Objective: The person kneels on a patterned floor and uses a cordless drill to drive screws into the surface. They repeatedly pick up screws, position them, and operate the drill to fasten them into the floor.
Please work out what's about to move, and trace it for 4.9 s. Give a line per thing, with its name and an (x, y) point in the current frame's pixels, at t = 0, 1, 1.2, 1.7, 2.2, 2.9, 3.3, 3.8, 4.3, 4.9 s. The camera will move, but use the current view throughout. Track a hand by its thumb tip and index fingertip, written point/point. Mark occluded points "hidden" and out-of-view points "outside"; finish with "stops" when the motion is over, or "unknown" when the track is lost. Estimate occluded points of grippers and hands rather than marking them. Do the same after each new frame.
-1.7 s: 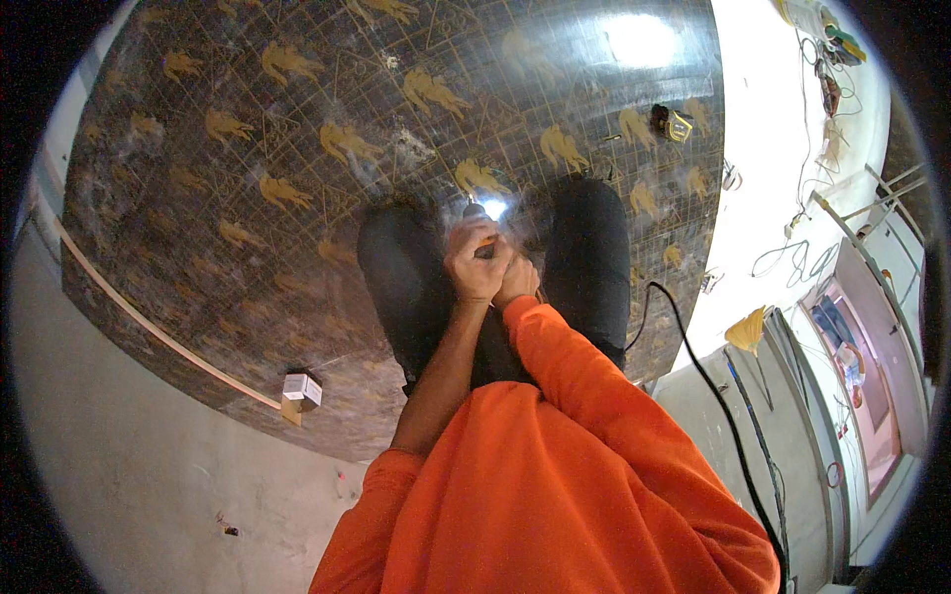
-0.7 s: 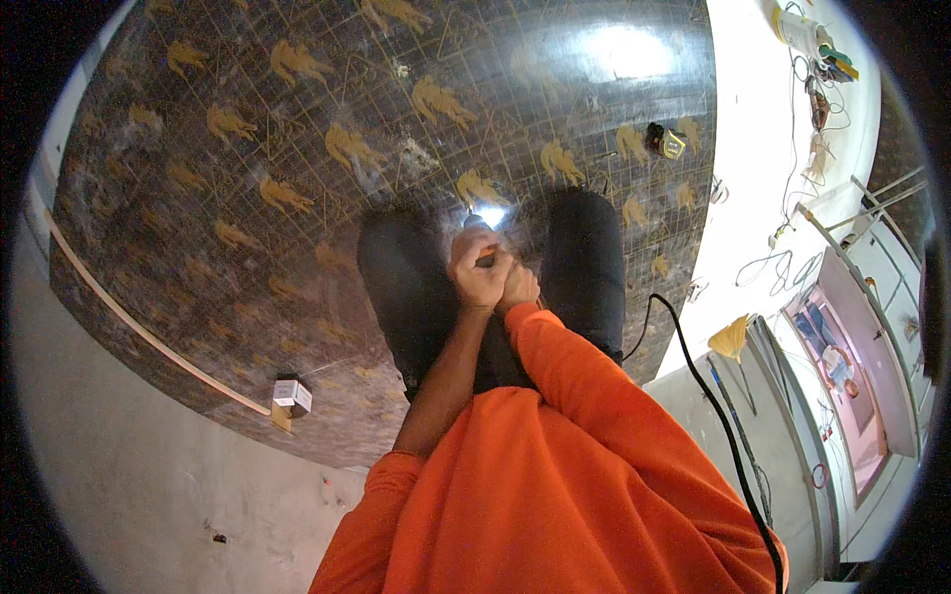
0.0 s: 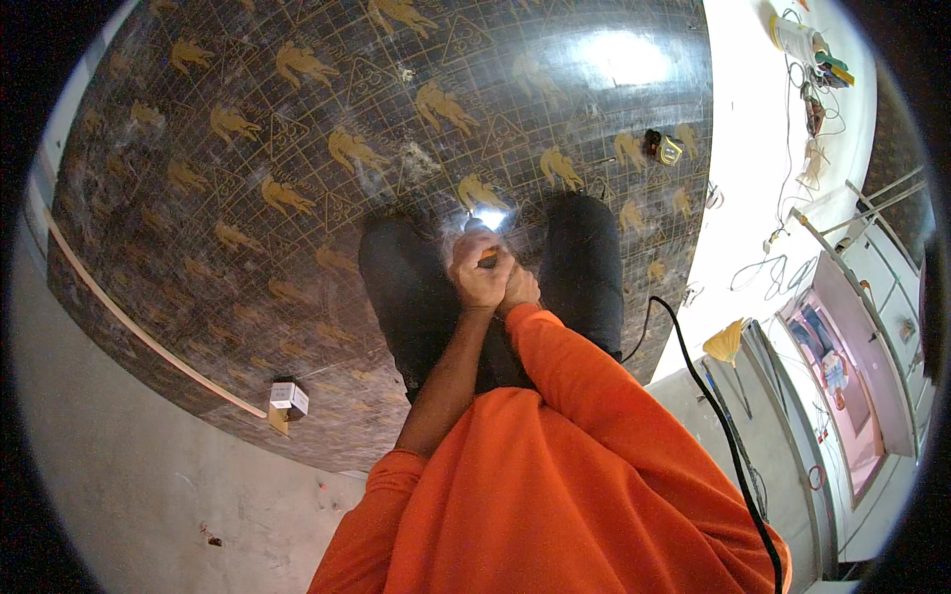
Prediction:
orange and black cordless drill: (487, 258) (488, 260) (487, 259) (487, 259) (487, 258) (505, 234) (525, 229) (531, 250) (606, 293) (624, 294)
left hand: (500, 250)/(496, 241) (498, 248)/(493, 239) (499, 248)/(493, 240) (496, 246)/(493, 238) (496, 245)/(492, 238) (461, 226)/(456, 216) (478, 202)/(492, 194) (506, 200)/(508, 191) (459, 167)/(433, 155) (478, 227)/(453, 207)
right hand: (495, 273)/(502, 273) (488, 275)/(500, 264) (491, 274)/(499, 267) (490, 272)/(500, 266) (488, 272)/(500, 263) (489, 258)/(513, 231) (512, 248)/(515, 235) (515, 266)/(517, 253) (597, 299)/(606, 272) (622, 303)/(611, 281)

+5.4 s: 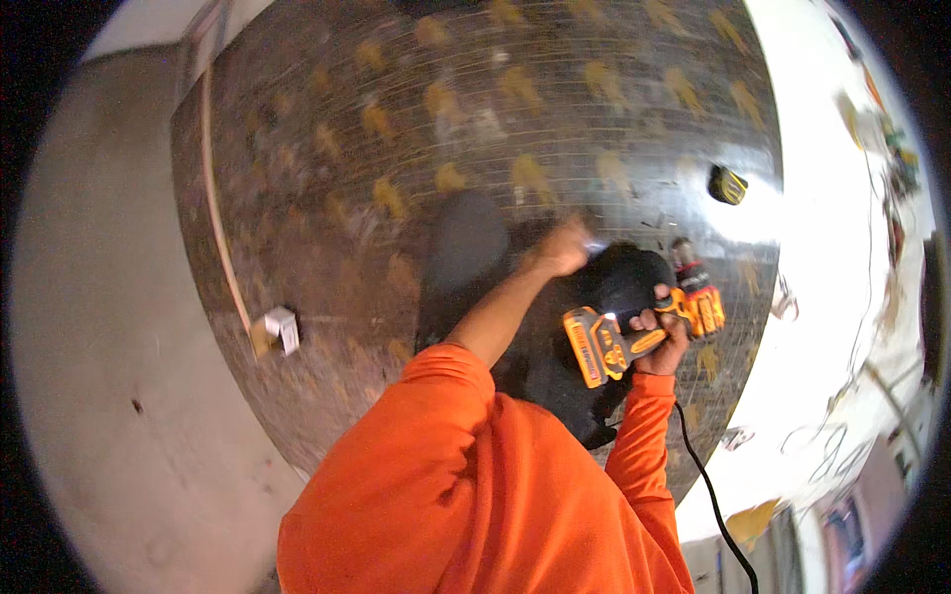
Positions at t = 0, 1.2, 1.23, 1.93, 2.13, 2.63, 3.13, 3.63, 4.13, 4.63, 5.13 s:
orange and black cordless drill: (669, 315) (626, 401) (608, 405) (550, 311) (549, 292) (561, 274) (559, 261) stops
left hand: (576, 256)/(584, 236) (398, 260)/(405, 240) (411, 262)/(421, 243) (505, 225)/(520, 220) (513, 220)/(523, 219) (535, 232)/(551, 229) (537, 227)/(548, 229) (531, 222)/(548, 228) (526, 224)/(539, 235) stops
right hand: (669, 317)/(663, 290) (601, 408)/(624, 384) (585, 410)/(609, 385) (538, 333)/(548, 275) (545, 310)/(549, 255) (562, 286)/(556, 241) (560, 274)/(553, 229) (556, 261)/(553, 232) stops

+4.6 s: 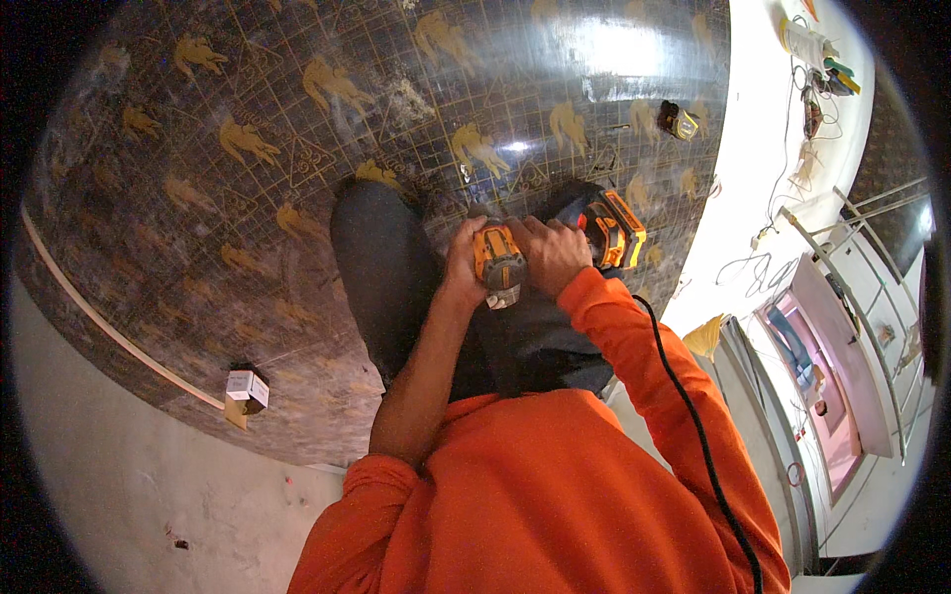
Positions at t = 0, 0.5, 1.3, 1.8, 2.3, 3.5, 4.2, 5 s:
orange and black cordless drill: (528, 249) (524, 248) (520, 250) (518, 250) (516, 245) (514, 243) (514, 239) (580, 388)
left hand: (478, 217)/(494, 223) (475, 216)/(494, 220) (470, 215)/(487, 219) (469, 215)/(486, 217) (466, 211)/(486, 218) (466, 207)/(486, 213) (466, 205)/(486, 210) (463, 204)/(455, 163)
right hand: (528, 256)/(511, 219) (524, 250)/(509, 220) (521, 247)/(508, 218) (518, 245)/(508, 218) (515, 241)/(504, 211) (513, 237)/(503, 212) (514, 234)/(502, 209) (568, 391)/(586, 367)

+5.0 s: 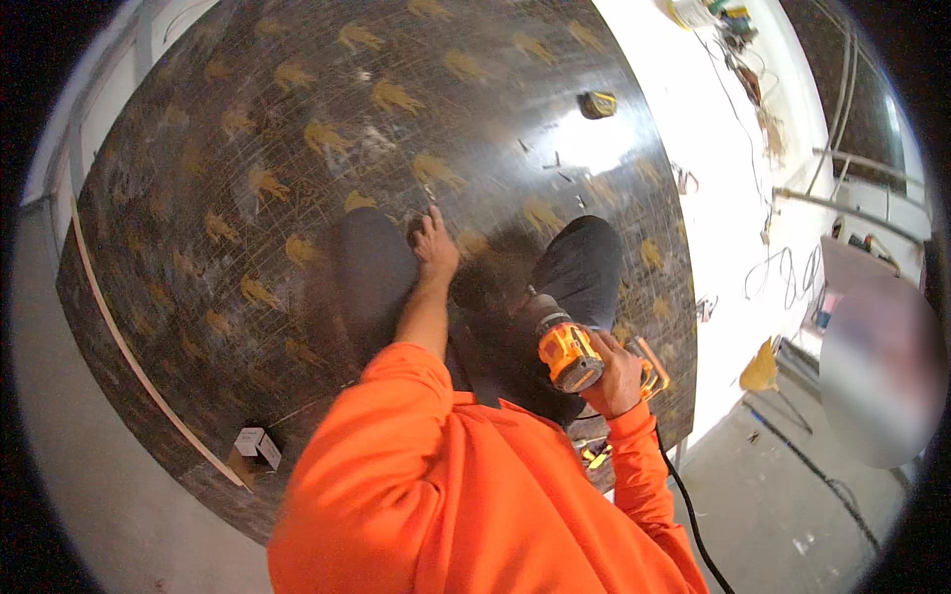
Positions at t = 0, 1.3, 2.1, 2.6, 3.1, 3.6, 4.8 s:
orange and black cordless drill: (580, 356) (559, 407) (527, 476) (603, 411) (601, 402) (576, 435) (561, 486)
small black screw: hidden hidden hidden (402, 261) (334, 306) (325, 303) hidden
left hand: (446, 242)/(430, 204) (407, 259)/(379, 240) (404, 168)/(409, 151) (393, 267)/(390, 259) (337, 307)/(330, 301) (329, 302)/(320, 299) (412, 342)/(411, 332)
right hand: (568, 367)/(576, 325) (564, 427)/(555, 389) (512, 490)/(531, 472) (592, 435)/(596, 403) (602, 432)/(594, 391) (584, 442)/(568, 430) (555, 506)/(563, 473)

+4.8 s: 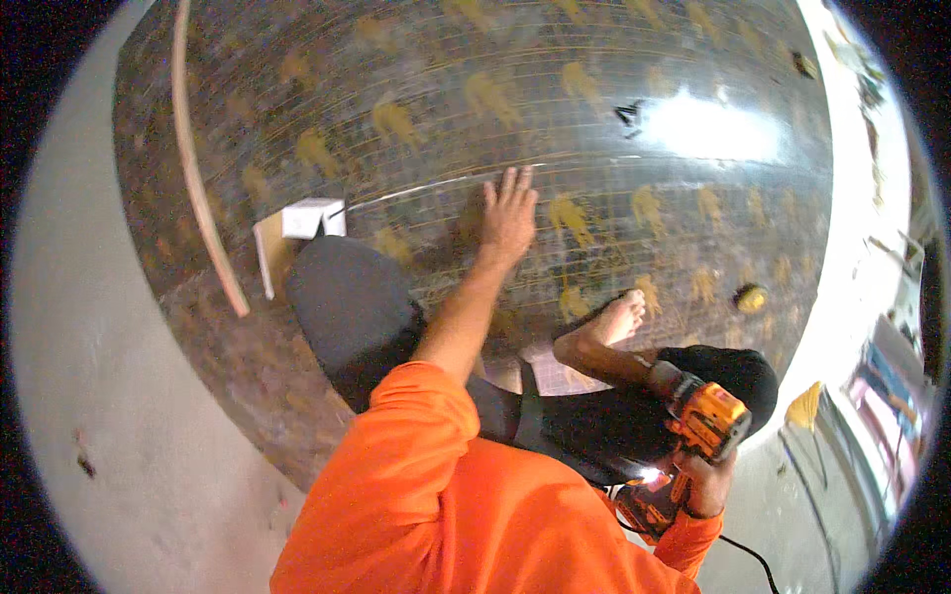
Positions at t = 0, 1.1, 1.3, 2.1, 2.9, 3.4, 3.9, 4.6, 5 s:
orange and black cordless drill: (695, 434) (765, 531) (798, 480) (713, 293) (682, 260) (676, 260) (675, 241) stops
left hand: (527, 205)/(529, 194) (557, 202)/(560, 192) (556, 202)/(557, 188) (599, 222)/(597, 221) (609, 195)/(616, 203) (605, 201)/(616, 210) (626, 185)/(623, 201) (618, 183)/(625, 194) (611, 188)/(608, 197)
right hand: (684, 461)/(696, 418) (755, 520)/(780, 505) (800, 469)/(817, 472) (705, 314)/(725, 276) (671, 287)/(680, 236) (665, 282)/(676, 230) (667, 259)/(680, 211) (665, 246)/(673, 209) (667, 243)/(673, 209)

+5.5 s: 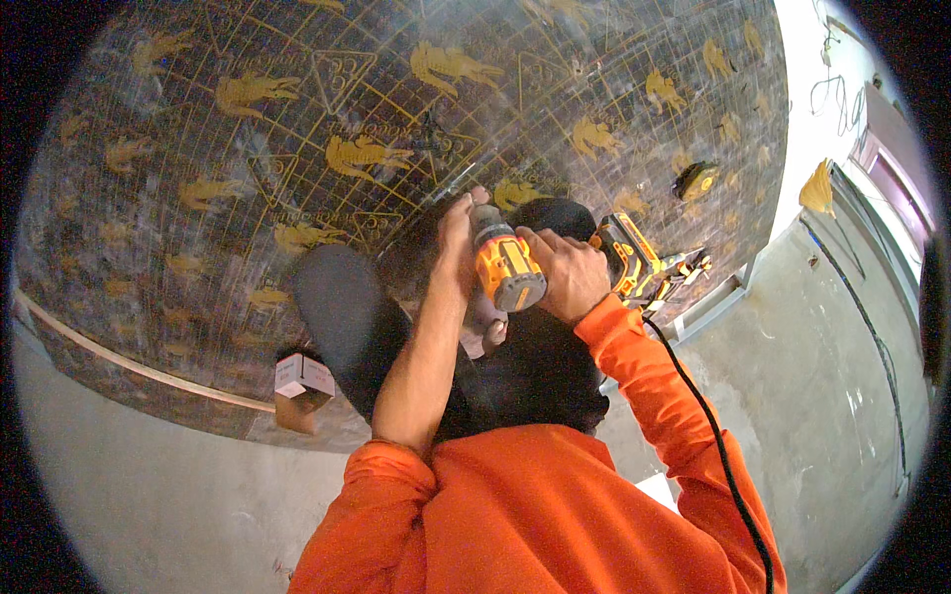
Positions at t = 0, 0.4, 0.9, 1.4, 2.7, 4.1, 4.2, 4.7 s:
orange and black cordless drill: (532, 264) (539, 264) (537, 266) (533, 262) (533, 258) (532, 255) (533, 249) (531, 244)
left hand: (470, 192)/(486, 196) (494, 220)/(509, 230) (492, 224)/(501, 233) (484, 222)/(498, 228) (478, 223)/(493, 229) (481, 220)/(496, 222) (479, 218)/(495, 222) (477, 213)/(493, 214)
right hand: (525, 273)/(523, 231) (527, 270)/(524, 228) (526, 265)/(520, 229) (522, 266)/(519, 226) (521, 260)/(517, 228) (524, 256)/(514, 219) (525, 251)/(515, 214) (526, 242)/(515, 212)

